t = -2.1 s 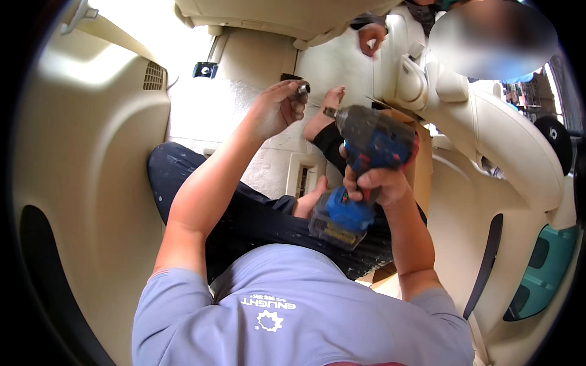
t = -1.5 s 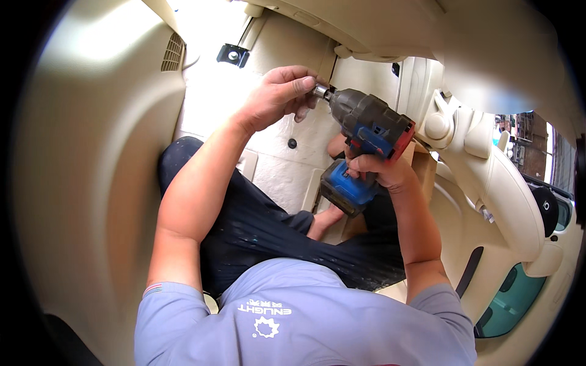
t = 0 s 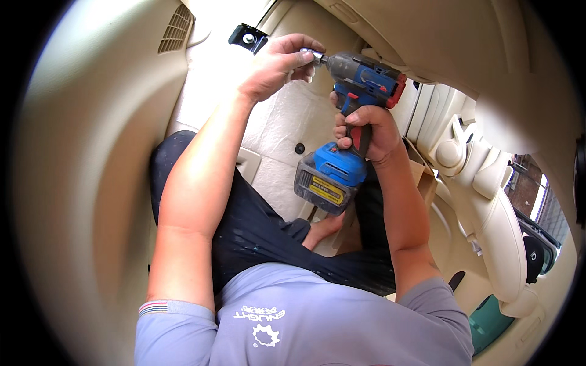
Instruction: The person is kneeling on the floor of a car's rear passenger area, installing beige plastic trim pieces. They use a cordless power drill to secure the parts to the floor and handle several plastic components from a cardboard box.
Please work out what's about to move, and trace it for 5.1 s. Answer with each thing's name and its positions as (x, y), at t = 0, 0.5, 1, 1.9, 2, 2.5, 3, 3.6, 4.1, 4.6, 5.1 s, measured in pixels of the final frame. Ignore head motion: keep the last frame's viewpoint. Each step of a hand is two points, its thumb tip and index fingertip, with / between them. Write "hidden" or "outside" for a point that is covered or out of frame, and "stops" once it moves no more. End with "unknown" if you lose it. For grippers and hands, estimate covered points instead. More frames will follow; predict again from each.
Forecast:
blue and red cordless impact driver: (355, 126) (355, 126) (354, 126) (351, 119) (351, 120) (347, 121) (358, 123) (344, 121) (340, 120) (313, 84) (300, 60)
small metal socket: (313, 57) (314, 57) (310, 57) (310, 48) (310, 49) (308, 53) (306, 41) (311, 60) (306, 63) (270, 38) hidden
left hand: (314, 56)/(322, 50) (309, 47)/(320, 51) (304, 41)/(317, 54) (306, 45)/(314, 39) (306, 47)/(313, 40) (306, 49)/(314, 44) (295, 38)/(310, 32) (310, 71)/(313, 59) (309, 66)/(317, 55) (270, 49)/(263, 29) (238, 11)/(239, 7)
right hand: (355, 117)/(333, 98) (354, 119)/(331, 98) (346, 129)/(331, 104) (346, 112)/(331, 91) (347, 114)/(327, 91) (345, 112)/(325, 95) (354, 120)/(339, 97) (340, 118)/(328, 97) (339, 116)/(324, 100) (304, 67)/(299, 68) (275, 54)/(280, 55)

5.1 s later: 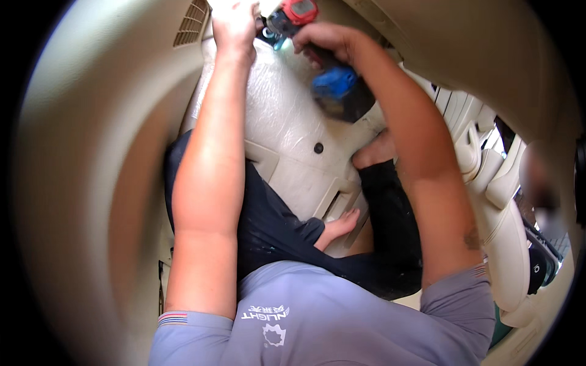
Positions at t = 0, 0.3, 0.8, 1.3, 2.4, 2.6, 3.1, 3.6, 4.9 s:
blue and red cordless impact driver: (320, 57) (341, 38) (336, 59) (340, 39) (342, 56) (342, 57) (341, 57) (345, 57) (348, 53)
left hand: (254, 3)/outside outside (327, 24)/(317, 2) (340, 109)/(337, 81) (359, 224)/(365, 212) stops
right hand: (294, 49)/(299, 51) (302, 30)/(299, 26) (307, 47)/(309, 46) (304, 32)/(306, 31) (299, 45)/(301, 42) (300, 46)/(301, 43) (295, 39)/(300, 39) (301, 47)/(305, 46) (304, 43)/(305, 37)

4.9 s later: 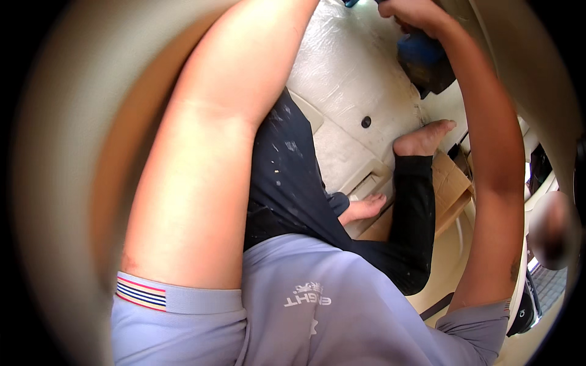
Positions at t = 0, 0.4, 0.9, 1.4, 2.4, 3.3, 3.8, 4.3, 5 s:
blue and red cordless impact driver: (417, 38) (412, 40) (398, 33) (407, 34) (409, 32) (412, 26) (411, 23) (457, 108) (433, 129)
left hand: (374, 211)/(382, 202) (375, 213)/(383, 204) (375, 213)/(383, 203) (377, 214)/(384, 203) (376, 217)/(380, 203) (378, 220)/(380, 202) (298, 77)/(291, 68) (459, 31)/(446, 42) (450, 69)/(434, 77)
right hand: (383, 12)/(384, 6) (378, 11)/(376, 2) (369, 13)/(366, 3) (377, 17)/(380, 13) (377, 13)/(380, 9) (385, 15)/(379, 8) (381, 17)/(377, 10) (444, 88)/(441, 92) (428, 107)/(428, 111)

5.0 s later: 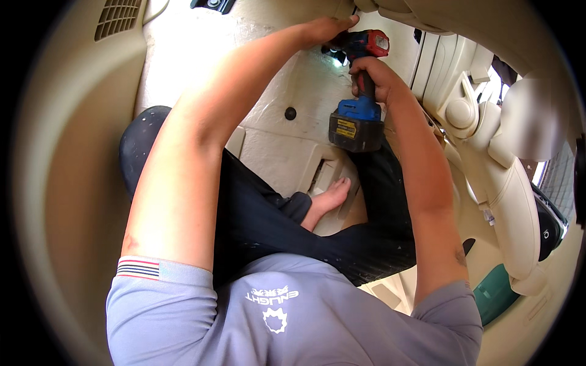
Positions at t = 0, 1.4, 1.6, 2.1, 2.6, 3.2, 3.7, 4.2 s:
blue and red cordless impact driver: (361, 88) (356, 86) (351, 83) (396, 93) (430, 46) (422, 45) stops
left hand: (358, 19)/(349, 35) (332, 32)/(338, 31) (327, 34)/(336, 30) (353, 31)/(369, 18) (288, 47)/(292, 27) (283, 46)/(289, 26) (243, 41)/(233, 29) unknown
right hand: (351, 67)/(354, 71) (342, 65)/(344, 70) (337, 62)/(339, 67) (394, 74)/(394, 75) (428, 36)/(430, 38) (416, 54)/(421, 49) (454, 154)/(454, 133) (482, 131)/(468, 125)

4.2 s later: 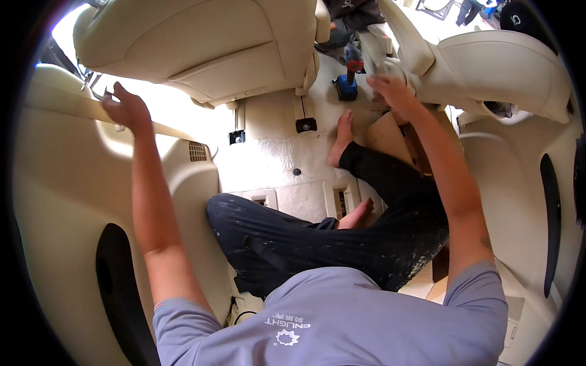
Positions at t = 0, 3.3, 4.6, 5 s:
beige plastic trim cover: hidden hidden (405, 245) (364, 233)
left hand: (116, 83)/(111, 91) (112, 43)/(96, 35) (392, 218)/(418, 231) (349, 203)/(383, 222)
right hand: (369, 79)/(368, 87) (413, 283)/(418, 281) (396, 273)/(401, 270) (416, 264)/(421, 259)

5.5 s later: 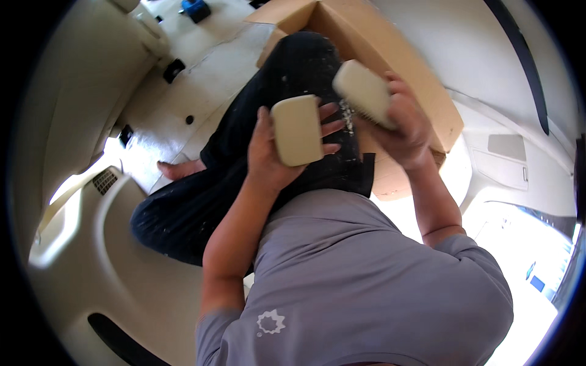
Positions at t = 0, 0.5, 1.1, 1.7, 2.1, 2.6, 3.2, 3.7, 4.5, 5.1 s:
beige plastic trim cover: (298, 130) (232, 159) (220, 153) (211, 155) (198, 134) (201, 118) (205, 122) (209, 126) stops
beige plastic trim cover: (366, 93) (251, 135) (276, 124) (257, 131) (220, 94) (235, 114) (223, 99) (200, 102) (181, 78) (179, 80)
left hand: (253, 108)/(308, 102) (200, 144)/(234, 118) (179, 143)/(226, 121) (183, 137)/(219, 122) (184, 120)/(194, 115) (201, 112)/(198, 108) (211, 119)/(194, 101) (190, 110)/(185, 105) (170, 78)/(168, 79) (171, 81)/(166, 84)
right hand: (360, 120)/(376, 104) (267, 145)/(270, 128) (295, 126)/(280, 102) (273, 123)/(261, 92) (237, 103)/(231, 91) (250, 127)/(245, 116) (243, 107)/(235, 104) (224, 98)/(222, 81) (236, 141)/(234, 136) (234, 144)/(233, 140)

